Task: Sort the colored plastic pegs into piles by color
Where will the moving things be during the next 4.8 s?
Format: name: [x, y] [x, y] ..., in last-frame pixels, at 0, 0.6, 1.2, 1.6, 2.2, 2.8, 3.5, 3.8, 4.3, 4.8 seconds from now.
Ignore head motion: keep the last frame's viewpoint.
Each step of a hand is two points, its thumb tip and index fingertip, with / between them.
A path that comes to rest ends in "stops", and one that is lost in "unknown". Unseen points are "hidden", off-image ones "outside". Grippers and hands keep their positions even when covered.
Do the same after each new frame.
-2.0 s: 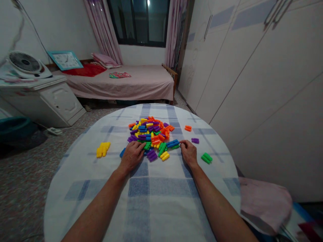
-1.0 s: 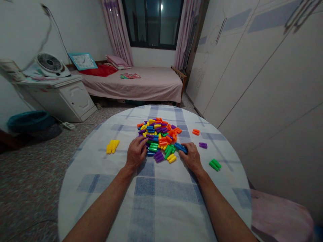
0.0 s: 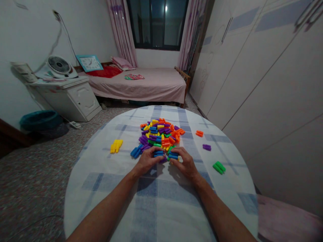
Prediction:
blue pegs: [166, 155] [160, 152] [116, 130] [122, 132] [124, 136] stops
bunch of yellow pegs: [116, 146] [116, 146] [116, 146] [116, 146] [119, 145] [114, 160] stops
blue pegs: [136, 152] [136, 152] [136, 152] [136, 152] [136, 152] [138, 153] [123, 132] [121, 134] [116, 141] [116, 141]
left hand: [164, 157]/[163, 151] [165, 155]/[165, 150] [118, 132]/[117, 126] [124, 134]/[121, 125] [122, 145]/[123, 140] [140, 155]/[143, 144] [126, 133]/[125, 130] [124, 134]/[124, 134] [150, 148]/[150, 143] [151, 153]/[153, 149]
right hand: [173, 159]/[172, 152] [171, 160]/[173, 149] [188, 149]/[189, 142] [188, 150]/[188, 145] [188, 150]/[187, 146] [188, 151]/[186, 147] [187, 151]/[185, 148] [187, 151]/[185, 148] [186, 152]/[184, 148] [182, 154]/[179, 149]

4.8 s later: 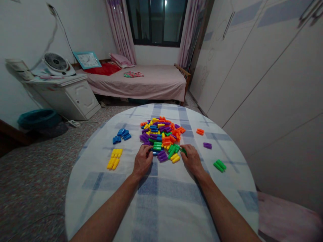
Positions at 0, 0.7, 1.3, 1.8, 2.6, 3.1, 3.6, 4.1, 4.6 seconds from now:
green peg: [183, 151] [178, 152] [210, 162] [210, 163] [213, 164] stops
green peg: [172, 149] [172, 151] hidden hidden [218, 173] stops
orange peg: [166, 141] [166, 141] [166, 141] [166, 141] [166, 141] [166, 147] [165, 152] stops
right hand: [183, 152]/[180, 148] [178, 154]/[176, 149] [208, 160]/[210, 159] [205, 160]/[207, 158] [174, 142]/[170, 135] [173, 142]/[171, 136] [174, 139]/[172, 135] [205, 143]/[204, 142] [182, 129]/[184, 126]

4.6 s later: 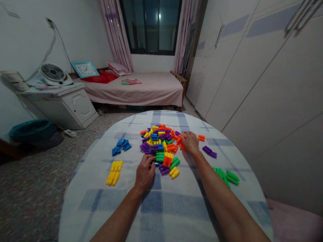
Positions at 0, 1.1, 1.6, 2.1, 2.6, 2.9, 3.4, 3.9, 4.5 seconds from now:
purple peg: [178, 134] [213, 146] [213, 147] stops
orange peg: [201, 138] [201, 138] [201, 138] [190, 137] [190, 136] [190, 136] [190, 136] [192, 133] [191, 134]
orange pegs: [182, 146] [182, 146] [182, 146] [182, 146] [189, 146] [197, 133] stops
right hand: [183, 136]/[184, 133] [213, 147]/[216, 148] [204, 142]/[206, 140] [189, 138]/[193, 134] [188, 148]/[192, 140] [196, 137]/[198, 129] [192, 139]/[189, 134] [192, 135]/[191, 133] [185, 143]/[185, 137]

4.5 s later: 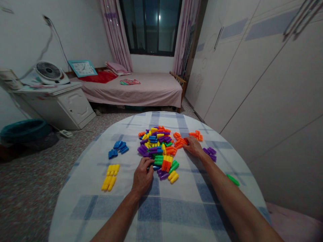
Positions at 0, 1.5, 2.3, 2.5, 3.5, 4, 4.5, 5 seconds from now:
yellow peg: [173, 177] [173, 177] [173, 177] [173, 177] [120, 163] [118, 169] stops
left hand: [152, 165]/[156, 162] [149, 165]/[155, 162] [150, 173]/[154, 167] [164, 176]/[167, 172] [122, 166]/[120, 159] [105, 172]/[107, 169] [130, 167]/[132, 160] [147, 168]/[150, 162]
right hand: [184, 145]/[184, 139] [188, 157]/[183, 148] [186, 165]/[181, 159] [186, 165]/[181, 160] [186, 165]/[181, 161] [186, 164]/[181, 161] [177, 171]/[173, 158] [175, 171]/[174, 167]

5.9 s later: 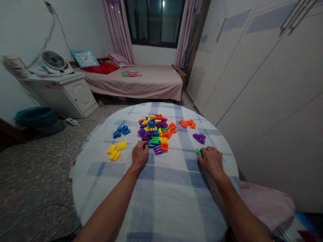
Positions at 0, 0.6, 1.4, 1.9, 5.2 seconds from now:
orange peg: [164, 147] [164, 147] [164, 147] [167, 147] [181, 126]
right hand: [199, 154]/[201, 153] [196, 157]/[195, 150] [167, 150]/[166, 142] [167, 152]/[167, 147] unknown

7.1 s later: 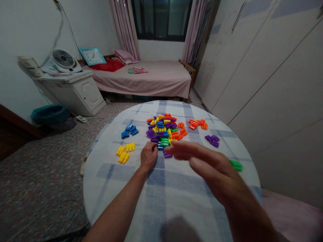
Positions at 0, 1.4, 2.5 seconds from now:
yellow peg: hidden [175, 144] [144, 141]
left hand: [156, 147]/[158, 144] [156, 146]/[159, 144] [146, 142]/[143, 136]
right hand: [187, 156]/[179, 145] [174, 147]/[176, 141] [180, 144]/[177, 152]

